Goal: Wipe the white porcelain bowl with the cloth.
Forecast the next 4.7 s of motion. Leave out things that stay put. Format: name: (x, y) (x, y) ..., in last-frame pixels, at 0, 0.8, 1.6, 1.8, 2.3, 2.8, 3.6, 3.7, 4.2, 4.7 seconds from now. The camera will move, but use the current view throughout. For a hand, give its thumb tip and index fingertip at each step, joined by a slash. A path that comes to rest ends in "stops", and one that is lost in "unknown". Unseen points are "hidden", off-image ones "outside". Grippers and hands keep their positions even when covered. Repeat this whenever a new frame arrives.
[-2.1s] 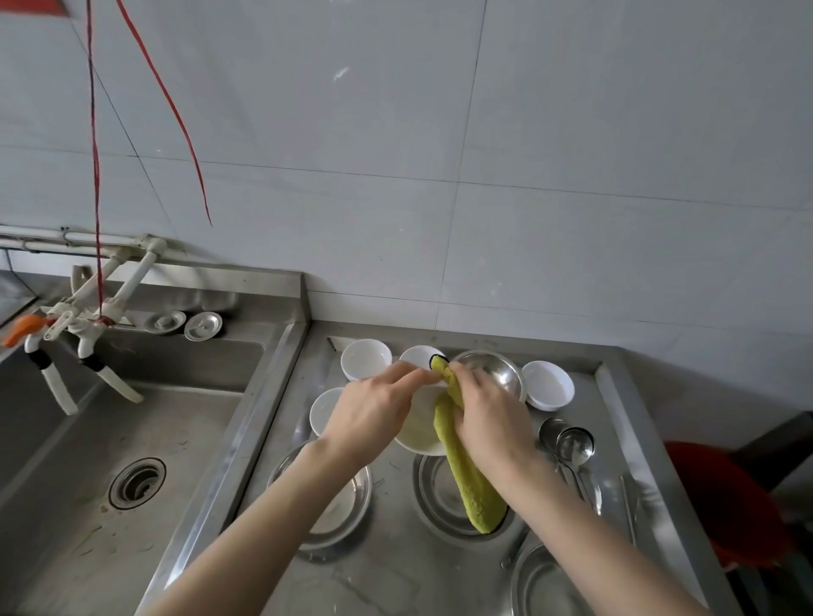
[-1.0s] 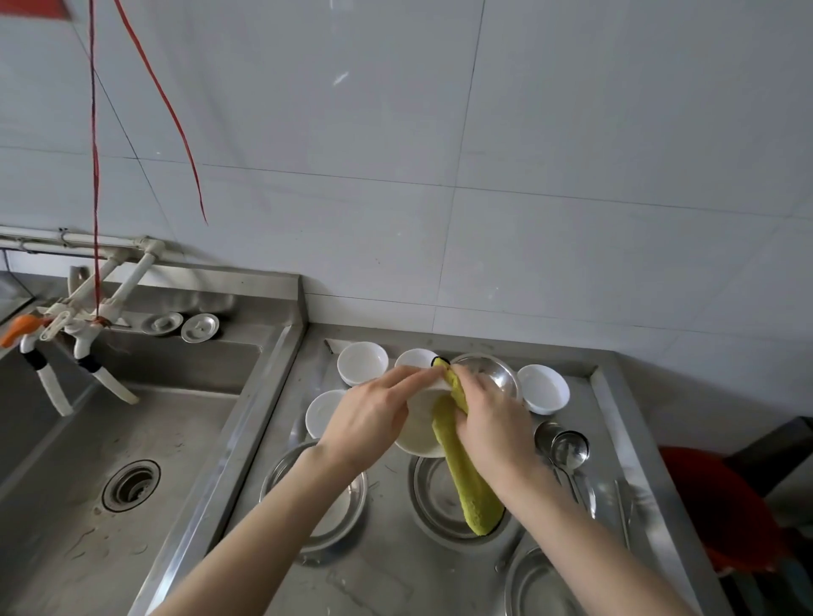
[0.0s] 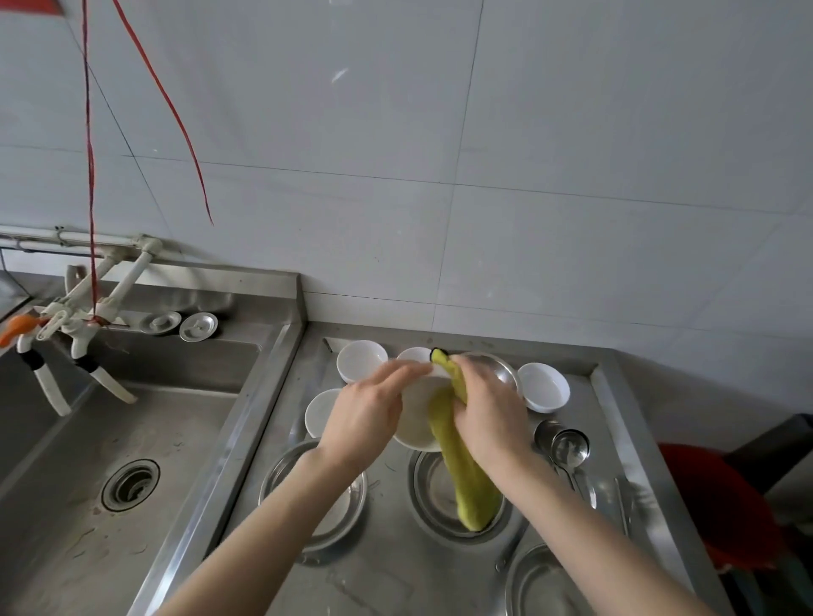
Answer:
yellow cloth with black trim: (457, 450) (459, 447) (457, 440) (457, 448) (455, 452) (433, 455) (431, 453) (426, 458) (418, 455) (466, 501)
larger white porcelain bowl: (424, 411) (426, 409) (436, 388) (426, 409) (429, 414) (410, 399) (387, 401) (382, 391) (382, 395) (384, 440)
left hand: (391, 394)/(430, 366) (406, 410)/(403, 359) (401, 404)/(405, 367) (392, 395)/(419, 366) (407, 383)/(411, 381) (415, 385)/(398, 367) (376, 402)/(379, 369) (367, 392)/(369, 361) (369, 392)/(368, 356) (379, 455)/(381, 401)
right hand: (457, 389)/(446, 354) (464, 392)/(457, 359) (466, 383)/(472, 352) (459, 397)/(456, 358) (462, 416)/(462, 374) (437, 445)/(437, 385) (412, 420)/(415, 368) (411, 433)/(412, 381) (407, 437)/(411, 382) (465, 461)/(466, 436)

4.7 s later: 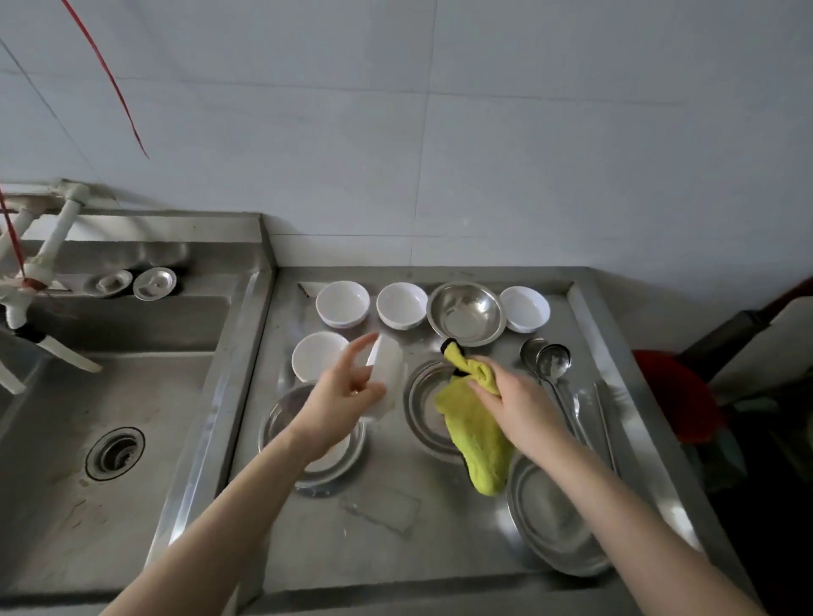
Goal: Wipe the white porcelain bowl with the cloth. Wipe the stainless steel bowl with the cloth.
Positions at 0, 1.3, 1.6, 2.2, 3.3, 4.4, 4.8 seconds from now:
yellow cloth with black trim: (473, 419) (499, 410) (458, 407) (383, 394) (413, 319) (426, 334) (438, 298)
larger white porcelain bowl: (384, 373) (445, 498) (441, 487) stops
stainless steel bowl: (313, 436) (313, 436) (313, 436) (318, 434) (394, 310) (409, 303) (421, 300)
left hand: (382, 387)/(377, 335) (459, 535)/(461, 492) (330, 476)/(316, 459) (285, 445)/(263, 418) (349, 355)/(338, 277) (359, 333)/(347, 261) (366, 331)/(365, 255)
right hand: (468, 382)/(466, 360) (502, 373)/(498, 354) (454, 372)/(452, 353) (382, 363)/(386, 351) (385, 368)/(371, 340) (380, 346)/(364, 331) (394, 307)/(411, 267)

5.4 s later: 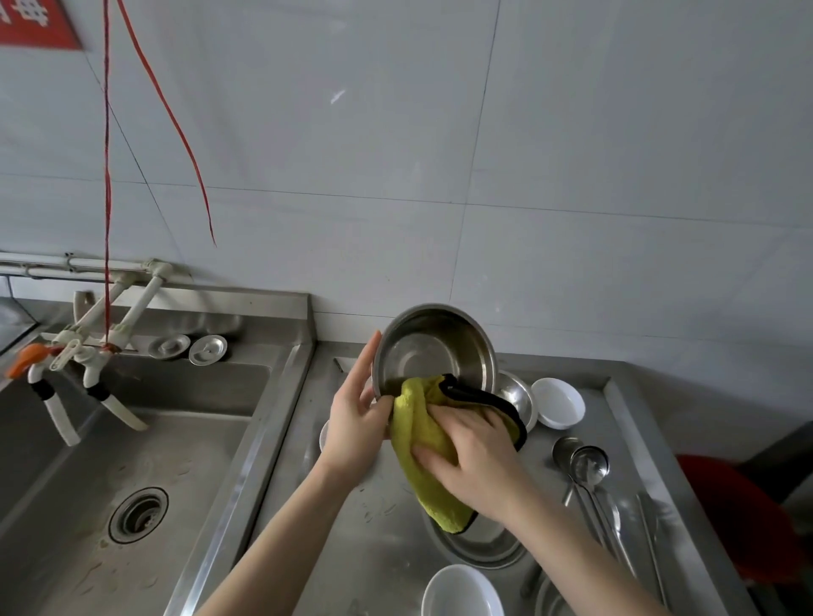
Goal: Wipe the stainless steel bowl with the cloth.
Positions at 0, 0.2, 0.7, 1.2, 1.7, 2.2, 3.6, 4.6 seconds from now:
yellow cloth with black trim: (445, 445) (454, 442) (472, 422) (478, 391) (481, 441) (463, 424) (484, 434) (475, 430)
stainless steel bowl: (434, 368) (454, 379) (422, 380) (444, 399) (441, 407) (437, 437) (451, 433) (435, 419)
left hand: (385, 401)/(380, 334) (399, 403)/(399, 346) (370, 392)/(365, 344) (396, 408)/(395, 356) (387, 413)/(397, 360) (404, 407)/(422, 367) (413, 405)/(442, 356) (402, 412)/(386, 348)
right hand: (413, 440)/(413, 412) (408, 442)/(396, 404) (434, 445)/(429, 409) (448, 389)/(487, 323) (467, 392)/(492, 377) (453, 377)/(458, 378) (480, 377)/(488, 368) (472, 371)/(484, 368)

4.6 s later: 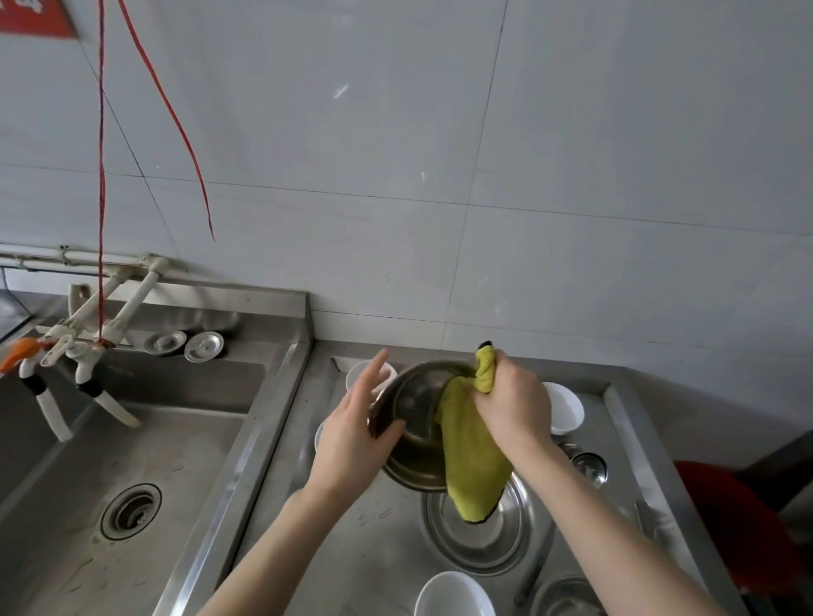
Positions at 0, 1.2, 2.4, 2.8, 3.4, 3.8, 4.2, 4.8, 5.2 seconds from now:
yellow cloth with black trim: (473, 438) (476, 457) (458, 458) (461, 425) (457, 419) (431, 461) (419, 459) (448, 445) (458, 454)
stainless steel bowl: (432, 425) (440, 456) (425, 430) (433, 420) (431, 415) (409, 409) (418, 402) (399, 407) (413, 420)
left hand: (399, 419)/(384, 352) (410, 420)/(430, 372) (378, 453)/(370, 370) (391, 443)/(383, 363) (383, 440)/(397, 363) (367, 437)/(364, 363) (376, 405)/(368, 359) (360, 408)/(364, 362) (371, 419)/(379, 381)
right hand: (471, 377)/(484, 374) (462, 390)/(465, 367) (463, 392)/(464, 365) (421, 432)/(416, 395) (411, 429)/(402, 391) (413, 450)/(420, 440) (380, 459)/(366, 420) (447, 438)/(456, 383) (451, 412)/(471, 373)

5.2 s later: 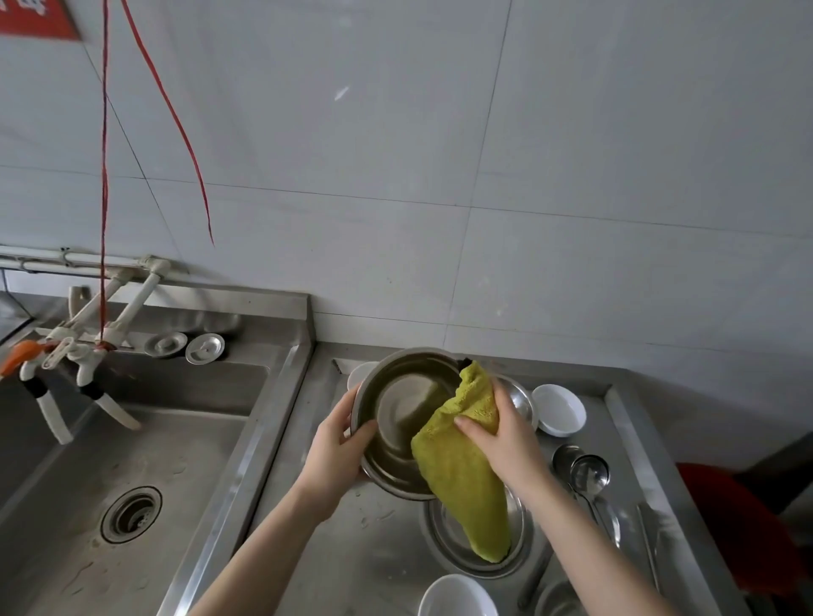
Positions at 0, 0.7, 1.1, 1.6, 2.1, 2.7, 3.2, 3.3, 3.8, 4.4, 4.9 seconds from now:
yellow cloth with black trim: (462, 457) (453, 458) (462, 488) (419, 454) (443, 470) (413, 453) (438, 482) (430, 482) (414, 451) (451, 467) (417, 467)
stainless steel bowl: (417, 423) (420, 439) (403, 412) (404, 437) (383, 430) (395, 457) (381, 450) (382, 448) (392, 424) (403, 455) (387, 439)
left hand: (375, 422)/(383, 384) (409, 388)/(421, 382) (388, 429)/(384, 392) (393, 405)/(393, 370) (345, 382)/(360, 353) (369, 394)/(377, 393) (349, 400)/(351, 381) (356, 397)/(356, 379) (348, 376)/(358, 368) (379, 401)/(379, 383) (343, 395)/(350, 375)
right hand: (455, 415)/(474, 376) (462, 447)/(469, 414) (472, 455)/(475, 425) (417, 426)/(416, 377) (432, 401)/(424, 386) (391, 389)/(386, 361) (423, 416)/(420, 393) (420, 423)/(422, 391) (395, 468)/(378, 420) (416, 386)/(409, 375) (410, 458)/(402, 410)

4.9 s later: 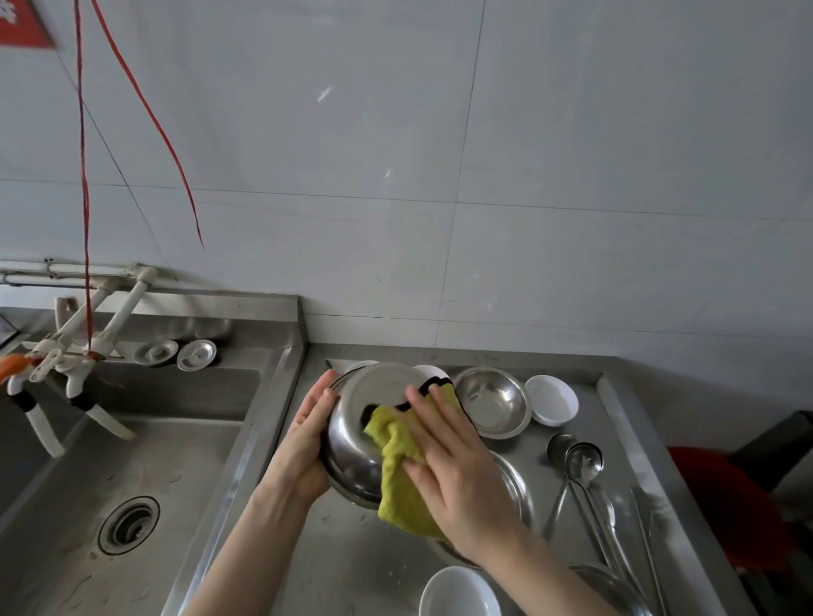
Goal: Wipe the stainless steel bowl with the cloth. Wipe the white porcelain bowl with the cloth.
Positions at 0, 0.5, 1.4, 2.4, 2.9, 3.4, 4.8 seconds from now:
yellow cloth with black trim: (409, 460) (431, 455) (431, 468) (439, 512) (411, 479) (404, 473) (410, 396)
stainless steel bowl: (380, 434) (389, 437) (349, 443) (344, 491) (336, 516) (335, 538) (338, 539)
small white porcelain bowl: (332, 443) (332, 443) (332, 443) (332, 443) (332, 443) (332, 443) (385, 400)
left hand: (334, 393)/(341, 373) (350, 383)/(359, 369) (311, 422)/(303, 416) (287, 488)/(284, 481) (294, 499)/(305, 479) (295, 526)/(303, 507) (371, 397)/(373, 381)
right hand: (402, 452)/(393, 404) (402, 384)/(395, 353) (444, 431)/(422, 414) (391, 437)/(399, 437) (383, 434)/(391, 424) (399, 451)/(393, 421) (384, 369)/(385, 356)

